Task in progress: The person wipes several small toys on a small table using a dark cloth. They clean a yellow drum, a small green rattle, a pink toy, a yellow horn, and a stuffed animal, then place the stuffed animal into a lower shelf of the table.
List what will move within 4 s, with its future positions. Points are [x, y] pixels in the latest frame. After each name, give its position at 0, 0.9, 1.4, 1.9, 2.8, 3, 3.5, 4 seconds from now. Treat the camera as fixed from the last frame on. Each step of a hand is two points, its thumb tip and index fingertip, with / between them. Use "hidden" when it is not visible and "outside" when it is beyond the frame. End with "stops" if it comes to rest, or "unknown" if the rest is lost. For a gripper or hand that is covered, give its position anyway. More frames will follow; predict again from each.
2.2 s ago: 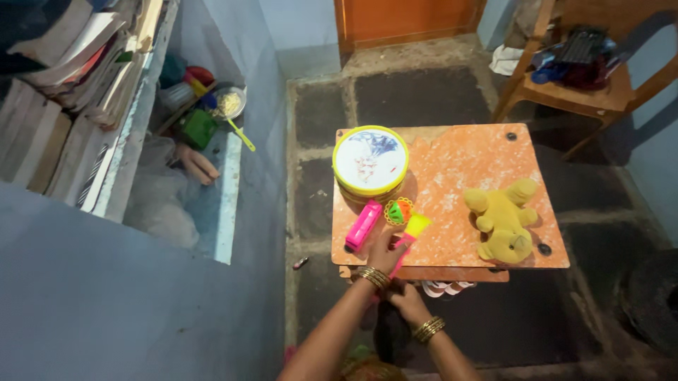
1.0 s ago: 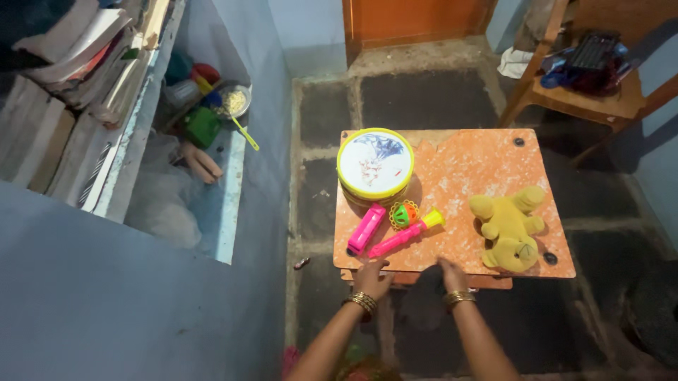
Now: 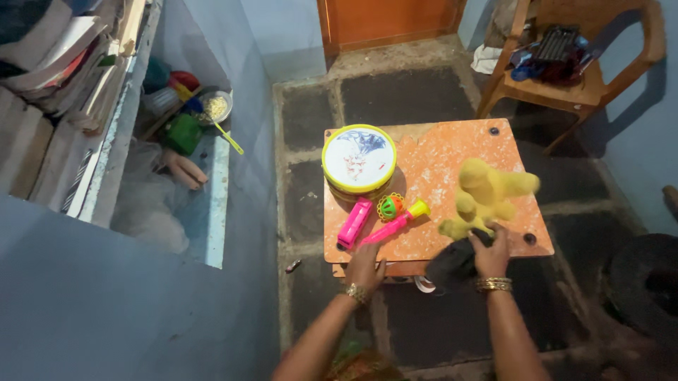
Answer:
yellow teddy bear: [485, 199] [404, 211] [397, 216] [386, 218] [378, 244] [375, 241] [398, 256] [400, 258]
dark cloth: [456, 265] [453, 223] [399, 235] [391, 278] [422, 235] [407, 270] [415, 258] [417, 264]
left hand: [383, 260]/[383, 242] [390, 212]/[376, 206] [380, 220]/[366, 216] [363, 211]/[358, 217] [348, 226]/[357, 228] [344, 226]/[353, 229] [394, 248]/[379, 246] [398, 258]/[382, 253]
right hand: [470, 236]/[487, 224] [490, 186]/[494, 183] [397, 246]/[400, 207] [392, 284]/[400, 245] [425, 238]/[425, 199] [417, 274]/[410, 236] [403, 263]/[413, 233] [401, 265]/[412, 237]

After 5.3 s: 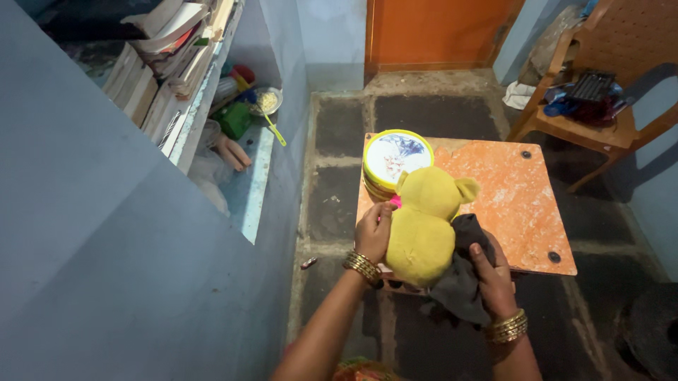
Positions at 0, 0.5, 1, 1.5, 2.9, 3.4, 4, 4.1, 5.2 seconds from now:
yellow teddy bear: [426, 225] [397, 214] [407, 219] [408, 219] [423, 243] [426, 245] [429, 250] [429, 251] [415, 242]
dark cloth: [463, 270] [448, 272] [456, 254] [453, 272] [472, 257] [500, 259] [502, 258] [505, 258] [454, 251]
left hand: [396, 209]/[391, 202] [377, 204]/[395, 202] [400, 221]/[404, 216] [386, 221]/[407, 209] [411, 249]/[415, 216] [411, 256]/[422, 213] [413, 262]/[426, 217] [411, 262]/[425, 219] [404, 238]/[414, 215]
right hand: [472, 247]/[469, 231] [459, 259]/[476, 245] [452, 242]/[473, 225] [459, 258]/[476, 241] [462, 246]/[478, 229] [486, 257]/[505, 229] [486, 232]/[496, 210] [490, 235]/[492, 213] [442, 248]/[454, 223]

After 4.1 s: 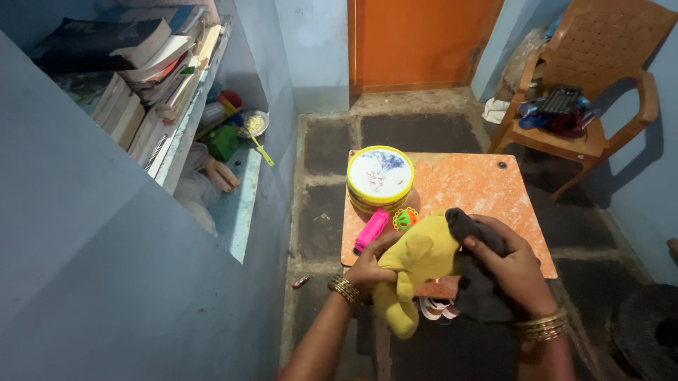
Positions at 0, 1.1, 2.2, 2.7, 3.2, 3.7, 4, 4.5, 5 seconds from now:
yellow teddy bear: [413, 265] [400, 257] [355, 256] [362, 258] [440, 248] [435, 258] [438, 259] [437, 272] [441, 286]
dark cloth: [479, 265] [431, 261] [465, 270] [493, 240] stops
left hand: [396, 276]/[408, 233] [389, 252]/[399, 230] [343, 262]/[350, 247] [352, 266]/[355, 243] [381, 284]/[383, 270] [396, 290]/[399, 275] [411, 302]/[411, 274] [409, 318]/[410, 281] [399, 323]/[408, 284]
right hand: [468, 245]/[468, 224] [423, 260]/[433, 235] [495, 249]/[485, 245] [414, 271]/[408, 262] [450, 277]/[461, 267] [434, 273]/[447, 263] [432, 269]/[442, 256] [437, 277]/[446, 261] [442, 287]/[452, 275]

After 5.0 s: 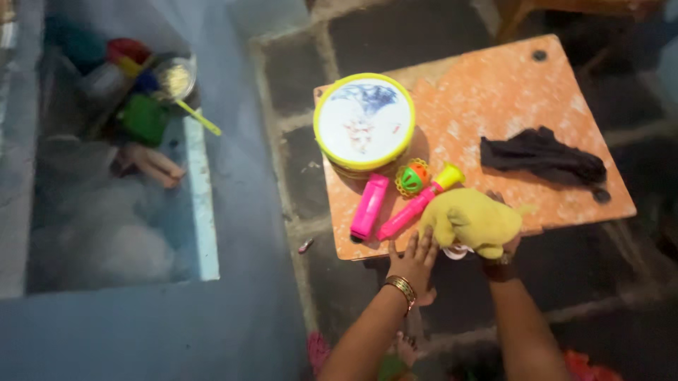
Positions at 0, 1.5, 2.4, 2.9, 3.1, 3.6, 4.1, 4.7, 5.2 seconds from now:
yellow teddy bear: [471, 221] [477, 199] [471, 200] [449, 193] [464, 194] [500, 195] [533, 196] [517, 207] [498, 203]
left hand: [433, 293]/[434, 240] [430, 241]/[441, 226] [426, 243]/[427, 247] [419, 243]/[428, 241] [417, 247]/[422, 242] [417, 253]/[424, 246] [419, 250]/[424, 243] [421, 248]/[426, 244] [437, 269]/[446, 251]
right hand: [474, 222]/[483, 204] [426, 210]/[434, 198] [454, 218]/[458, 206] [493, 210]/[499, 204] [505, 216]/[510, 214] [506, 220]/[511, 222] [498, 224]/[503, 225] [491, 224]/[504, 223] [484, 227]/[499, 221]

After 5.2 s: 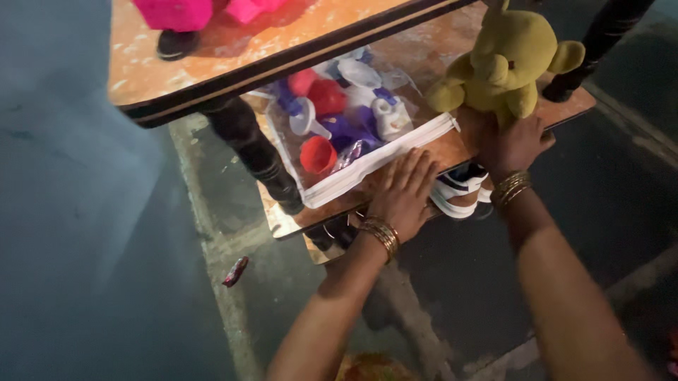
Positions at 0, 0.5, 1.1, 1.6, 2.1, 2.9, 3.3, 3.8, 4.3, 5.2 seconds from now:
yellow teddy bear: [503, 66] [510, 63] [475, 45] [439, 44] [425, 23] [406, 36] [402, 30] [405, 29] [425, 38] hidden
left hand: [429, 201]/[438, 156] [457, 154]/[457, 104] [461, 143]/[441, 92] [438, 138]/[441, 100] [446, 129]/[441, 97] [442, 140]/[435, 104] [440, 147]/[431, 107] [441, 148]/[430, 108] [444, 143]/[442, 111] [444, 176]/[448, 145]
right hand: [489, 121]/[513, 101] [492, 112]/[515, 101] [475, 87]/[491, 75] [451, 53]/[462, 41] [434, 34]/[452, 15] [417, 30]/[447, 8] [420, 40]/[447, 16] [427, 38]/[462, 10] [372, 89]/[378, 66] outside

